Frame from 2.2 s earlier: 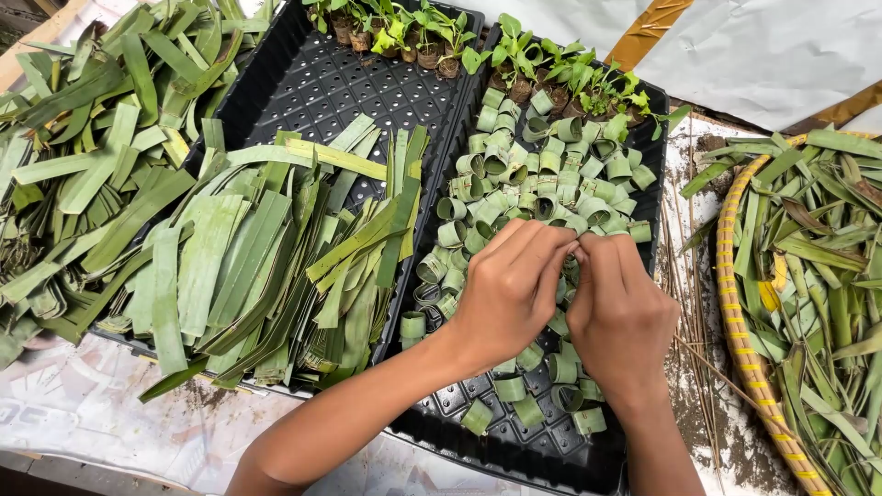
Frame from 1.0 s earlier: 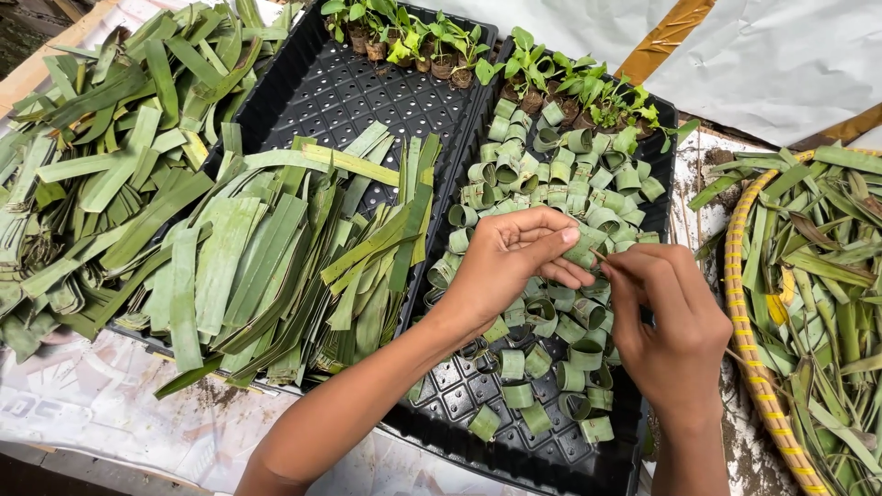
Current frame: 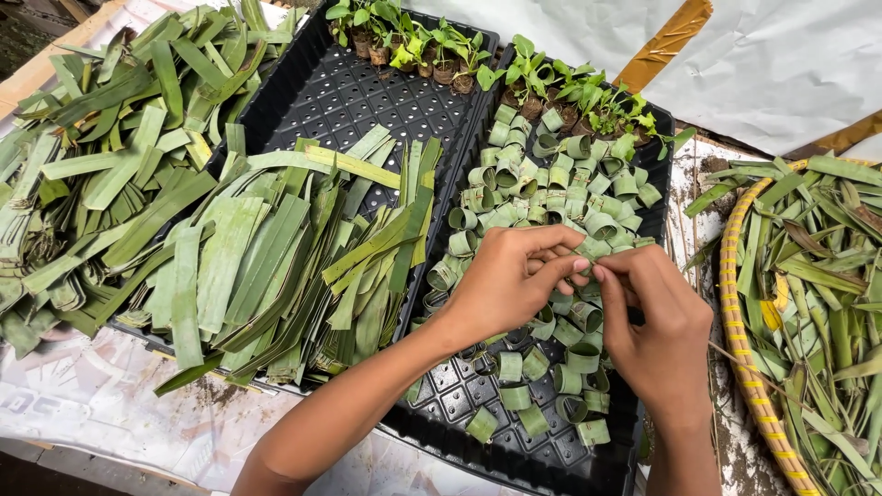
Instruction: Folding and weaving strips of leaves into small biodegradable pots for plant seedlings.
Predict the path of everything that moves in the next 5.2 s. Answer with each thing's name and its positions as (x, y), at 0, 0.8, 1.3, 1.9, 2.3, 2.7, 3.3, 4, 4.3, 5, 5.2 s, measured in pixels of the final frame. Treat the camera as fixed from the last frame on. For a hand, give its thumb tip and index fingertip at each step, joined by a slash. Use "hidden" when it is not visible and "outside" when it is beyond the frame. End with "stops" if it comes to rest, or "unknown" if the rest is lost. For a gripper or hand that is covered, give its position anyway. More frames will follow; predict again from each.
small rolled leaf ring: (588, 256) (580, 267) (592, 270) (608, 279) (612, 267) (597, 259) hidden hidden hidden hidden hidden
green leaf strip: (269, 259) (269, 259) (269, 259) (269, 259) (269, 259) (269, 259) (269, 259) (269, 259) (269, 259) (299, 222) (322, 214)
long thin brown stick: (714, 347) (698, 376) (700, 387) hidden hidden hidden hidden (683, 337) (668, 339) stops
left hand: (585, 265)/(592, 258) (575, 263)/(576, 255) (597, 283)/(592, 275) (604, 283)/(606, 286) (602, 273)/(616, 271) (569, 260)/(581, 243) (454, 298)/(494, 279) (244, 275)/(234, 254) (254, 292)/(240, 255) (229, 285)/(236, 266) (214, 279)/(230, 262)
right hand: (603, 267)/(602, 275) (588, 271)/(588, 280) (601, 285)/(605, 293) (624, 314)/(611, 327) (623, 290)/(621, 283) (619, 276)/(619, 276) (563, 353)/(571, 350) (493, 318)/(528, 325) (327, 269)/(330, 247) (325, 187)/(322, 167) (353, 180)/(359, 165)

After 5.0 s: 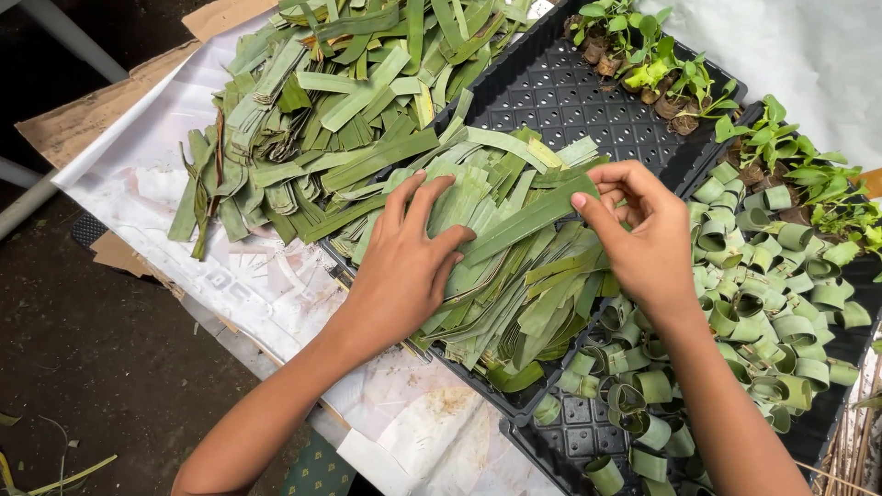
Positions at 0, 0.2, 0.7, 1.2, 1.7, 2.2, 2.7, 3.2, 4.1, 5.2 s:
green leaf strip: (531, 219) (575, 226) (684, 377) (774, 445) (736, 426) (750, 403) (800, 415) (797, 415) (767, 382) (787, 385)
long thin brown stick: (806, 468) (806, 468) (806, 468) (806, 468) (806, 468) (806, 468) (806, 468) (806, 468) (843, 490) outside
left hand: (452, 255)/(465, 241) (455, 249)/(480, 241) (668, 402)/(673, 378) (783, 444)/(772, 458) (745, 406)/(764, 417) (727, 392)/(769, 384) (786, 407)/(803, 402) (789, 426)/(807, 422) (762, 392)/(760, 376) (782, 403)/(781, 393)
right hand: (579, 198)/(585, 178) (635, 208)/(644, 196) (781, 354)/(790, 356) (790, 464)/(793, 453) (757, 443)/(787, 430) (732, 429)/(777, 417) (772, 426)/(781, 425) (777, 432)/(777, 424) (762, 441)/(776, 440) (789, 419)/(783, 408)

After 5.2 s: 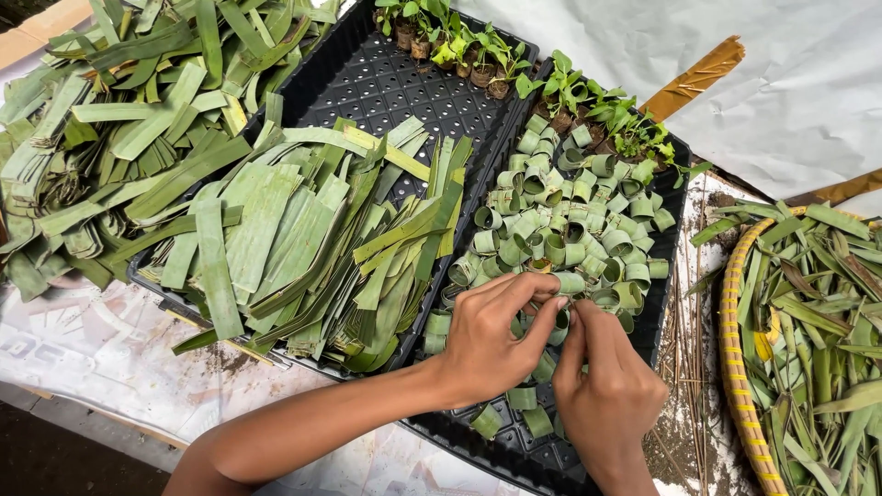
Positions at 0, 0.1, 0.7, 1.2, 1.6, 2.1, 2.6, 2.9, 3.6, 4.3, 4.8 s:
green leaf strip: (568, 285) (569, 287) (571, 293) (560, 310) (553, 302) (560, 307) (561, 302) (568, 304) (561, 294) (549, 315) hidden
long thin brown stick: (659, 438) (659, 440) (693, 412) (685, 395) (684, 394) (671, 397) (670, 396) (677, 394) (654, 395) (646, 373) (635, 360)
left hand: (558, 301)/(555, 293) (558, 305)/(559, 297) (562, 291)/(569, 290) (559, 301)/(561, 308) (554, 288)/(553, 300) (555, 296)/(560, 304) (552, 308)/(559, 303) (569, 319)/(572, 305) (560, 313)/(549, 314) (544, 309)/(543, 280) (503, 294)/(495, 300)
right hand: (578, 314)/(574, 307) (575, 312)/(567, 312) (583, 316)/(580, 310) (580, 323)/(572, 330) (573, 325)/(573, 313) (582, 321)/(572, 318) (574, 315)/(565, 328) (578, 321)/(570, 326) (571, 312)/(563, 320) (555, 358)/(556, 363) (566, 359)/(566, 355)

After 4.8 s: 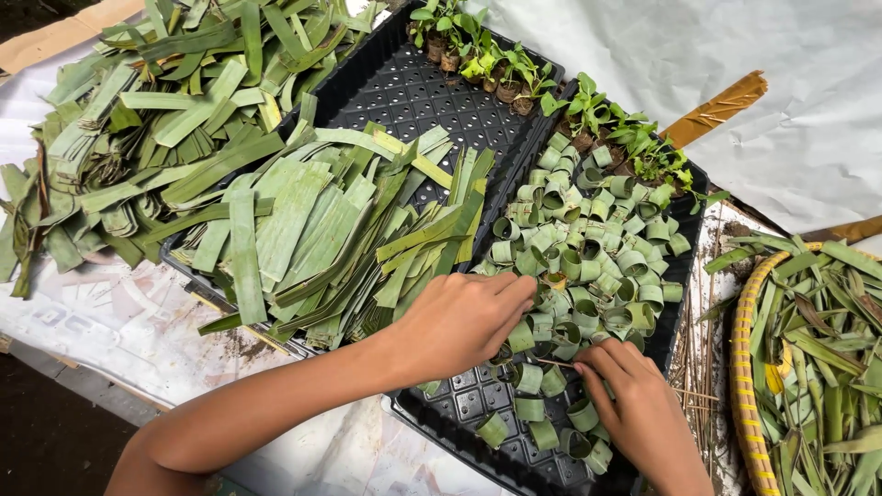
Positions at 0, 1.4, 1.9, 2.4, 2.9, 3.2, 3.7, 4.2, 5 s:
darker green leaf strip: hidden (334, 221) (338, 205) (310, 189) (523, 282) (598, 333) (611, 348) (605, 344) (601, 334)
long thin brown stick: (641, 382) hidden hidden (677, 366) stops
left hand: (523, 301)/(515, 307) (264, 260)/(277, 242) (301, 264)/(305, 232) (258, 227)/(273, 224) (491, 326)/(496, 308) (565, 361)/(564, 364) (614, 345)/(594, 364) (596, 350)/(580, 362) (601, 337)/(576, 353)
right hand: (577, 372)/(577, 368) (347, 224)/(349, 221) (357, 208)/(368, 213) (395, 201)/(386, 200) (556, 268)/(568, 242) (640, 321)/(652, 304) (654, 339)/(646, 337) (627, 320)/(634, 310) (633, 330)/(625, 297)

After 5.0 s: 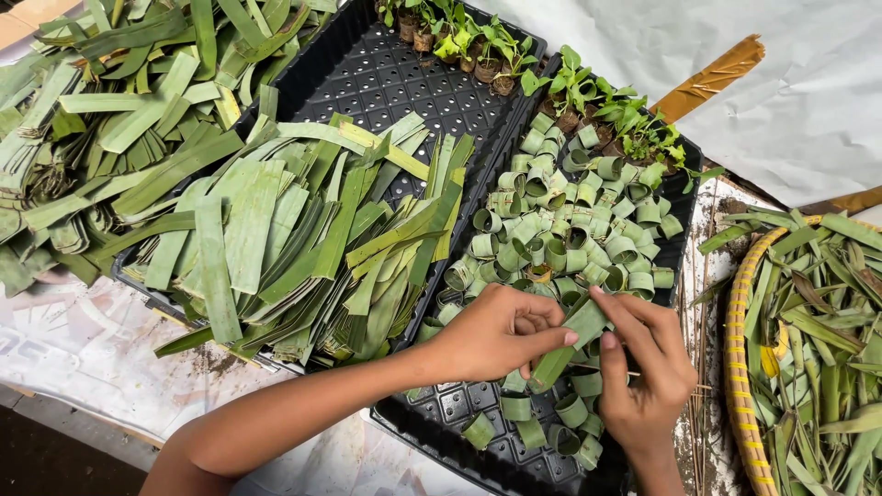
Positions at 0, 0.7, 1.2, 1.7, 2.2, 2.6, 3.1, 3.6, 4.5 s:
darker green leaf strip: (576, 335) (552, 334) (569, 323) (565, 327) (570, 317) (590, 328) (567, 314) (556, 293) (566, 297)
long thin brown stick: (661, 384) (661, 384) (661, 384) (661, 384) (661, 384) (661, 384) (661, 384) (627, 364) (658, 394)
left hand: (577, 338)/(550, 356) (549, 322)/(553, 332) (556, 307)/(559, 324) (557, 313)/(557, 326) (560, 320)/(555, 332) (574, 342)/(585, 321) (566, 312)/(566, 316) (554, 287)/(563, 287) (561, 306)/(565, 302)
right hand: (609, 331)/(600, 294) (564, 335)/(571, 323) (559, 330)/(558, 332) (548, 361)/(573, 330) (571, 337)/(576, 336) (595, 327)/(591, 336) (597, 331)/(577, 335) (569, 366)/(555, 349) (584, 332)/(573, 320)

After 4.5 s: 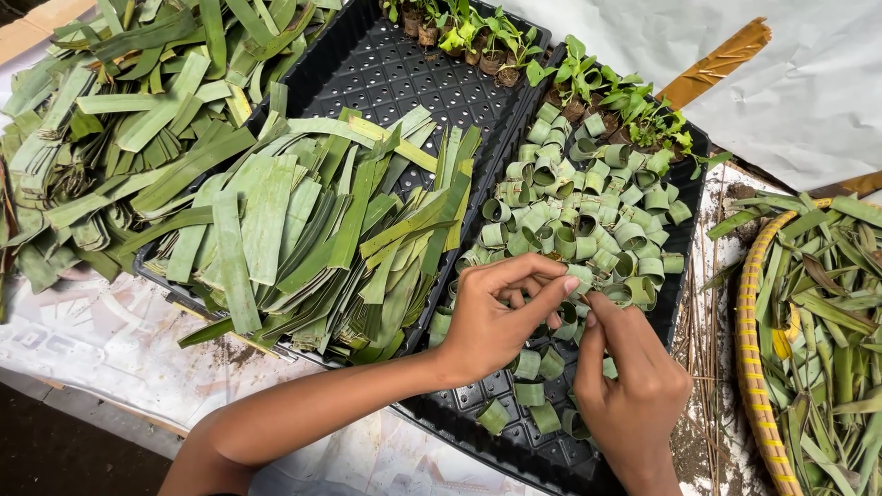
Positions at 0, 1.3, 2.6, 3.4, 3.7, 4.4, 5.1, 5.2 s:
darker green leaf strip: (577, 280) (567, 279) (565, 287) (568, 295) (575, 297) (578, 286) (583, 293) (586, 295)
left hand: (573, 287)/(576, 284) (559, 281)/(567, 277) (554, 281)/(571, 281) (571, 307)/(571, 295) (568, 307)/(568, 296) (572, 293)/(574, 298) (574, 303)/(583, 288) (567, 296)/(580, 284)
right hand: (596, 314)/(585, 302) (575, 307)/(570, 302) (576, 310)/(572, 315) (577, 312)/(572, 320) (581, 316)/(576, 332) (612, 322)/(600, 328) (595, 305)/(592, 306) (601, 303)/(598, 306)

